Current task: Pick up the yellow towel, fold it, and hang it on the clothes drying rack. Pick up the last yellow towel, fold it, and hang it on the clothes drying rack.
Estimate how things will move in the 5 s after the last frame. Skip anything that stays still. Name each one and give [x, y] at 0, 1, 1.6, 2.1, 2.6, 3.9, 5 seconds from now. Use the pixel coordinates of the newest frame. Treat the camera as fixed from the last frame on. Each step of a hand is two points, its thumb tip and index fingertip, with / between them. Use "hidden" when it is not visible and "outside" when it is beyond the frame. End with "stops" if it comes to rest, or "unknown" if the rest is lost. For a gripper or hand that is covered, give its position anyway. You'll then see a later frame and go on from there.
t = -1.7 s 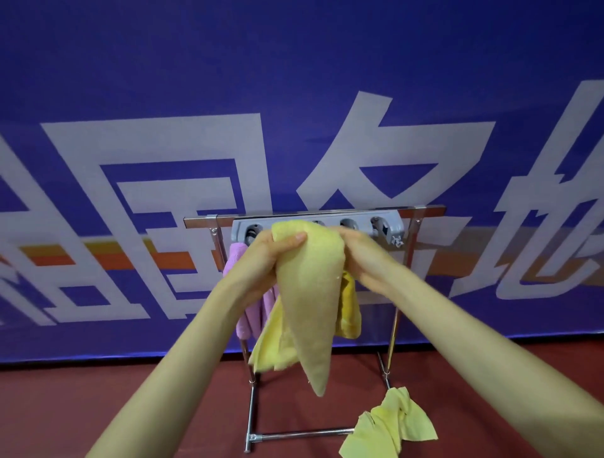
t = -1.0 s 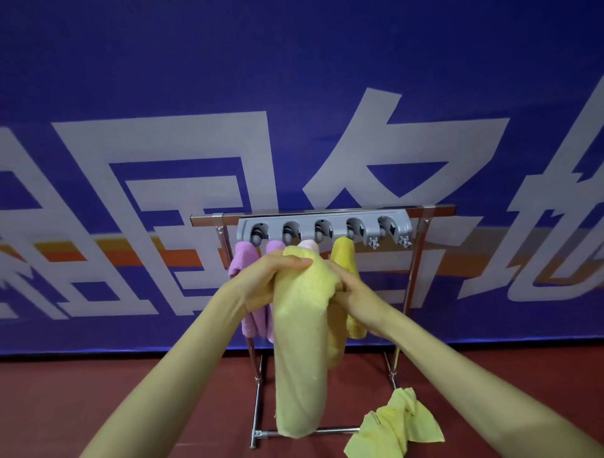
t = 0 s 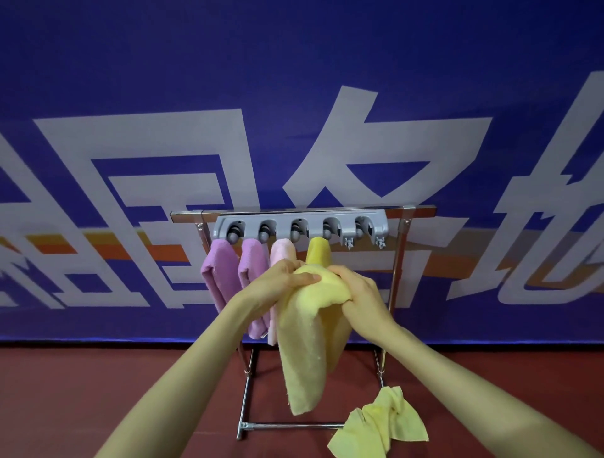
pale yellow towel: [308, 326] [369, 310] [359, 290] [353, 300] [358, 279] stops
pale yellow towel: [377, 425] [377, 425] [377, 425] [377, 425] [377, 425] [377, 425] [357, 428]
left hand: [323, 275]/[322, 275] [345, 257]/[355, 248] [349, 273]/[354, 256] [343, 297]/[352, 282] [309, 297]/[320, 295] [302, 410]/[307, 408] [310, 436]/[311, 429]
right hand: [350, 301]/[322, 272] [362, 242]/[360, 229] [360, 268]/[354, 255] [362, 293]/[352, 281] [366, 308]/[354, 308] [342, 417]/[342, 413] [331, 422]/[330, 419]

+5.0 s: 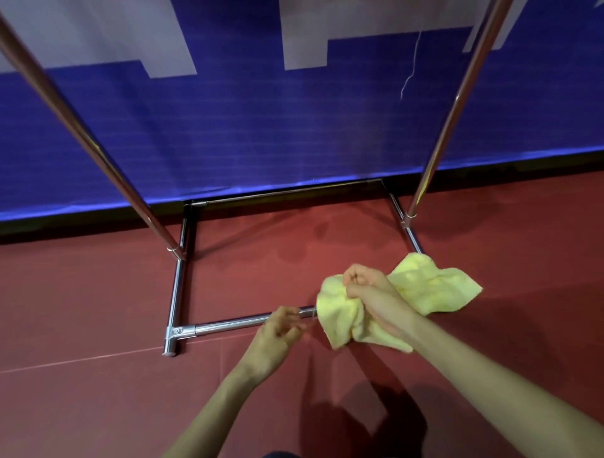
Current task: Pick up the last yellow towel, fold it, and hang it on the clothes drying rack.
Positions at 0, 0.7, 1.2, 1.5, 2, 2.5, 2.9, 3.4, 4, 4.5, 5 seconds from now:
pale yellow towel: [392, 300] [259, 317] hidden hidden hidden hidden hidden hidden hidden hidden hidden
left hand: [303, 328]/[304, 315] [268, 251]/[265, 241] unknown
right hand: [348, 295]/[346, 288] [306, 261]/[280, 223] unknown

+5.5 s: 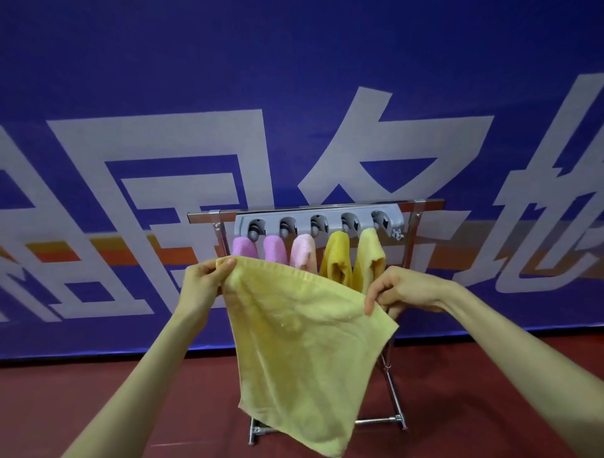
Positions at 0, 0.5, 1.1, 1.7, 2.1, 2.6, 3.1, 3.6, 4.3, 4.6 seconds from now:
pale yellow towel: [304, 348] [311, 353] [322, 367] [294, 357] [292, 344] [304, 338] [313, 355] [299, 351] [312, 356] [315, 355]
left hand: [233, 259]/[243, 264] [281, 271]/[293, 281] [302, 297]/[315, 285] [271, 282]/[288, 285] [268, 274]/[275, 290] [258, 279]/[276, 280] [265, 284]/[276, 283] [276, 287]/[284, 286] [287, 285]/[287, 281] [292, 284]/[295, 282]
right hand: [381, 303]/[367, 315] [343, 294]/[335, 291] [306, 284]/[312, 284] [315, 310]/[314, 289] [333, 285]/[328, 286] [330, 285]/[336, 284] [338, 296]/[314, 300] [343, 310]/[317, 311] [310, 282]/[311, 282] [312, 273]/[318, 273]

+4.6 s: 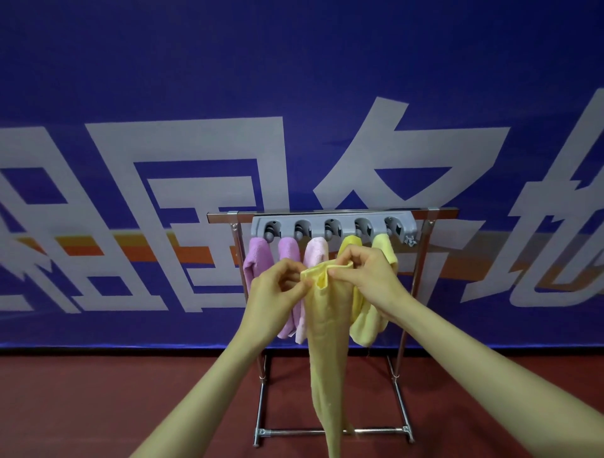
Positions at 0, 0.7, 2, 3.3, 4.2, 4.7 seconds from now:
pale yellow towel: [328, 349] [339, 296] [331, 340] [431, 308] [435, 253] [416, 270]
left hand: [308, 281]/[311, 279] [340, 313]/[340, 301] [342, 284]/[348, 288] [408, 274]/[420, 282] [397, 235]/[407, 238] [398, 240]/[402, 245]
right hand: [327, 271]/[333, 272] [351, 184]/[361, 185] [367, 281]/[357, 269] [448, 273]/[425, 257] [432, 224]/[421, 220] [416, 246]/[418, 245]

